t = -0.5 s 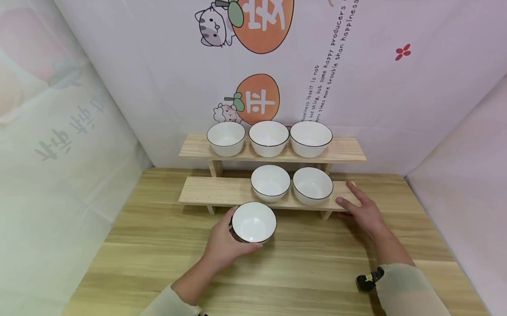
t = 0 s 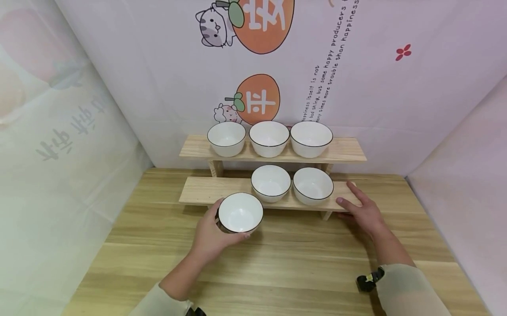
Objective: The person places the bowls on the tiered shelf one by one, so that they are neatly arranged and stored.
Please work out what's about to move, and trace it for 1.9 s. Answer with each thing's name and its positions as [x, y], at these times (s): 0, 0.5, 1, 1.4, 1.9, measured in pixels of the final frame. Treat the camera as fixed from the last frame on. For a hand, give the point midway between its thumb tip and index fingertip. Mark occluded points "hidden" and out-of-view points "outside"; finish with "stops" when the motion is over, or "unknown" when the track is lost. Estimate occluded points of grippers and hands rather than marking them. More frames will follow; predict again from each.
white bowl with dark rim: [240, 214] [230, 202] [229, 190] [230, 183] [229, 181]
left hand: [243, 217] [232, 204] [233, 191] [233, 183] [232, 181]

